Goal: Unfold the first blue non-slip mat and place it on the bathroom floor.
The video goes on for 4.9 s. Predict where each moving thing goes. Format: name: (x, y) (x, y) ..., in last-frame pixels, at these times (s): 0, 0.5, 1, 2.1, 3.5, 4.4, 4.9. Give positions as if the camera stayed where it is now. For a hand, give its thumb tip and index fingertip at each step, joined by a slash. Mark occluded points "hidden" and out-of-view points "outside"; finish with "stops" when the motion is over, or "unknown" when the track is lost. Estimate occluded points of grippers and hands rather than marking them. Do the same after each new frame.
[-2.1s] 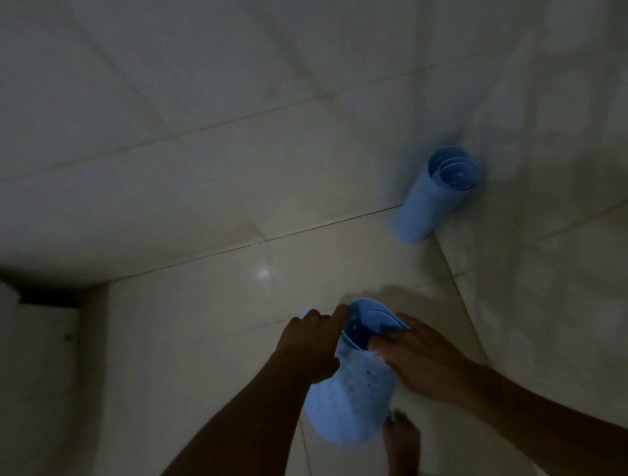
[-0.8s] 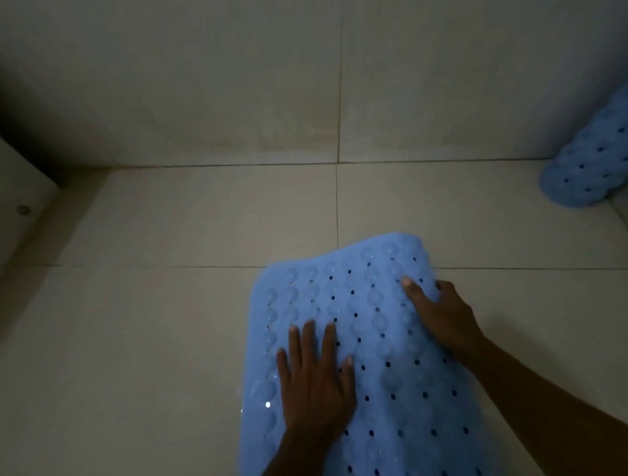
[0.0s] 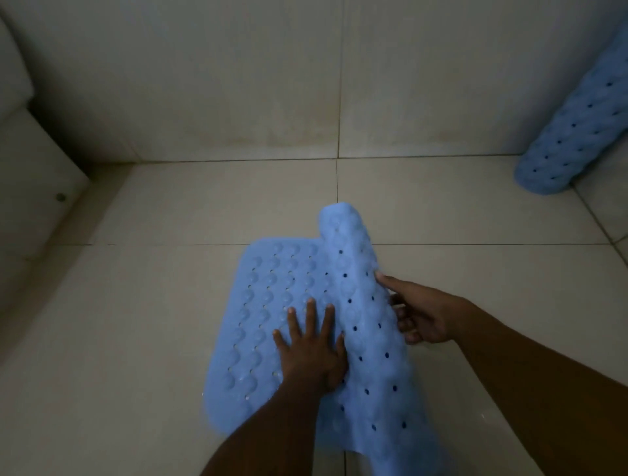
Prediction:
blue non-slip bath mat: (339, 339) (356, 318) (372, 314) (377, 300) stops
left hand: (343, 335)/(327, 303) (334, 322)/(309, 291) (366, 351)/(339, 289) (360, 345)/(332, 298) (388, 279)/(371, 246) (419, 264)/(406, 234) (363, 281)/(354, 251)
right hand: (371, 276)/(384, 312) (435, 253)/(467, 260) (454, 275)/(489, 265) (425, 301)/(452, 277) (445, 265)/(462, 245) (447, 255)/(465, 236) (419, 261)/(433, 245)

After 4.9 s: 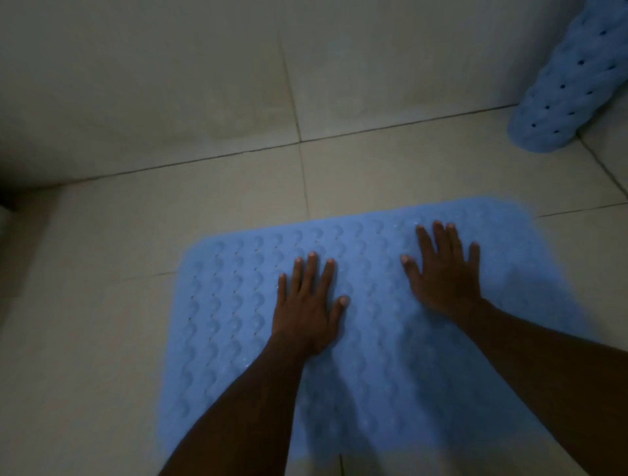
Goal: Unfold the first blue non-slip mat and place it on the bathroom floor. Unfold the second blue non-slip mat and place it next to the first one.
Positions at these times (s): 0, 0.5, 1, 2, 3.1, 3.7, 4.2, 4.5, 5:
left hand: (342, 297)/(329, 259) (251, 285)/(235, 255) (251, 285)/(234, 255) (383, 345)/(361, 297) (392, 372)/(369, 325) (255, 369)/(236, 330) (258, 366)/(239, 328) (274, 357)/(250, 325) (473, 163)/(458, 86)
right hand: (406, 259)/(422, 235) (279, 267)/(293, 240) (279, 270)/(290, 238) (435, 334)/(449, 301) (455, 340)/(476, 309) (275, 353)/(287, 317) (275, 358)/(288, 318) (298, 362)/(309, 322) (578, 93)/(607, 32)

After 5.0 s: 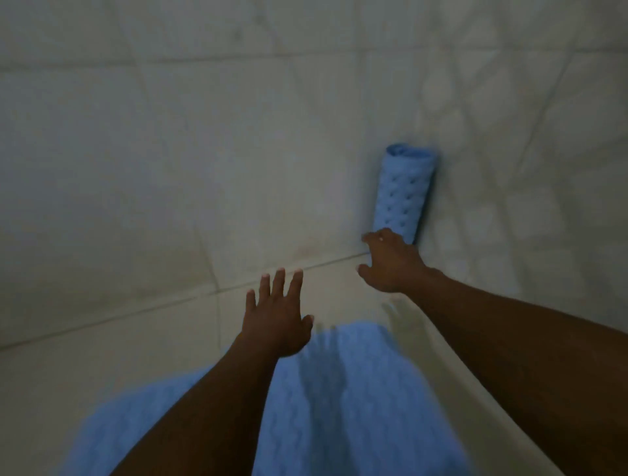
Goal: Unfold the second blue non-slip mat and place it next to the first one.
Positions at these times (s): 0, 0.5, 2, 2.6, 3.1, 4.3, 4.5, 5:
blue non-slip bath mat: (402, 196) (391, 218) (188, 348) (249, 362) (246, 429) outside outside outside
left hand: (311, 310)/(295, 265) (376, 208)/(376, 161) (97, 345)/(85, 344) (147, 391)/(148, 378) outside outside outside outside
right hand: (357, 266)/(365, 235) (406, 182)/(409, 158) (116, 290)/(127, 275) (252, 355)/(244, 324) outside/(251, 473) outside outside outside

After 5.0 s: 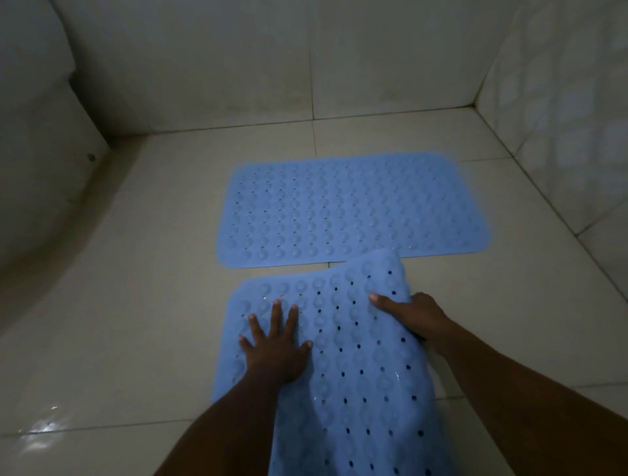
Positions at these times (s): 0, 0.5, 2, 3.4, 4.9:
blue non-slip bath mat: (339, 368) (349, 376) (379, 358) (381, 348) (381, 348)
left hand: (312, 338)/(293, 304) (368, 348)/(342, 309) (386, 351)/(348, 298) (393, 362)/(355, 304) (396, 321)/(374, 282)
right hand: (367, 297)/(392, 307) (392, 284)/(391, 305) (485, 299)/(524, 281) (437, 328)/(475, 306) (454, 303)/(476, 282)

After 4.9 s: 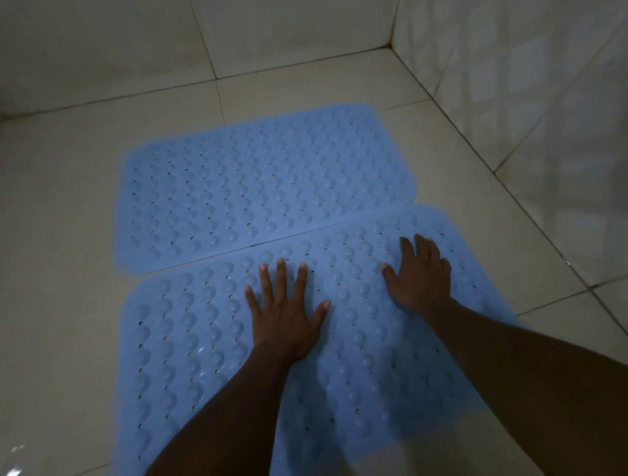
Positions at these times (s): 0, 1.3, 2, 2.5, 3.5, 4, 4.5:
left hand: (326, 298)/(299, 260) (361, 261)/(344, 231) (216, 302)/(197, 270) (214, 290)/(193, 265) (221, 306)/(201, 278) (360, 321)/(343, 285) (391, 319)/(373, 282)
right hand: (385, 264)/(404, 239) (380, 235)/(397, 214) (257, 286)/(270, 260) (235, 279)/(243, 248) (284, 295)/(297, 266) (390, 311)/(406, 287) (419, 303)/(439, 281)

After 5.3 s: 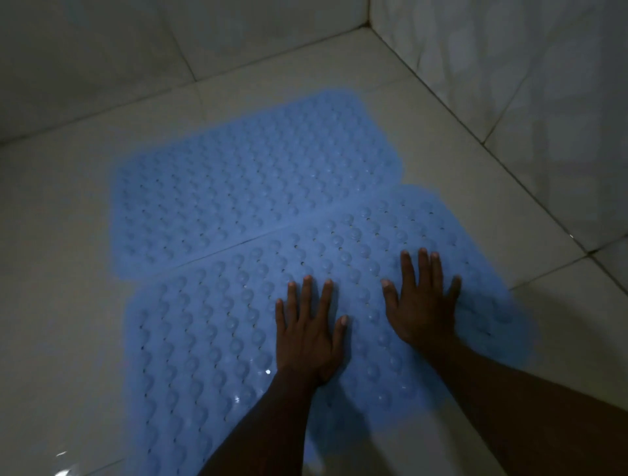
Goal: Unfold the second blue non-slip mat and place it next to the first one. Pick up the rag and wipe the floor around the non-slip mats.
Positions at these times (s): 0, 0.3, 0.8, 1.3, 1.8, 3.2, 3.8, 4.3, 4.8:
left hand: (344, 315)/(325, 278) (258, 342)/(240, 309) (212, 376)/(187, 345) (216, 378)/(192, 348) (220, 381)/(193, 349) outside unknown
right hand: (389, 282)/(409, 258) (294, 307)/(311, 276) (254, 337)/(270, 303) (251, 336)/(269, 301) (249, 340)/(270, 303) outside unknown

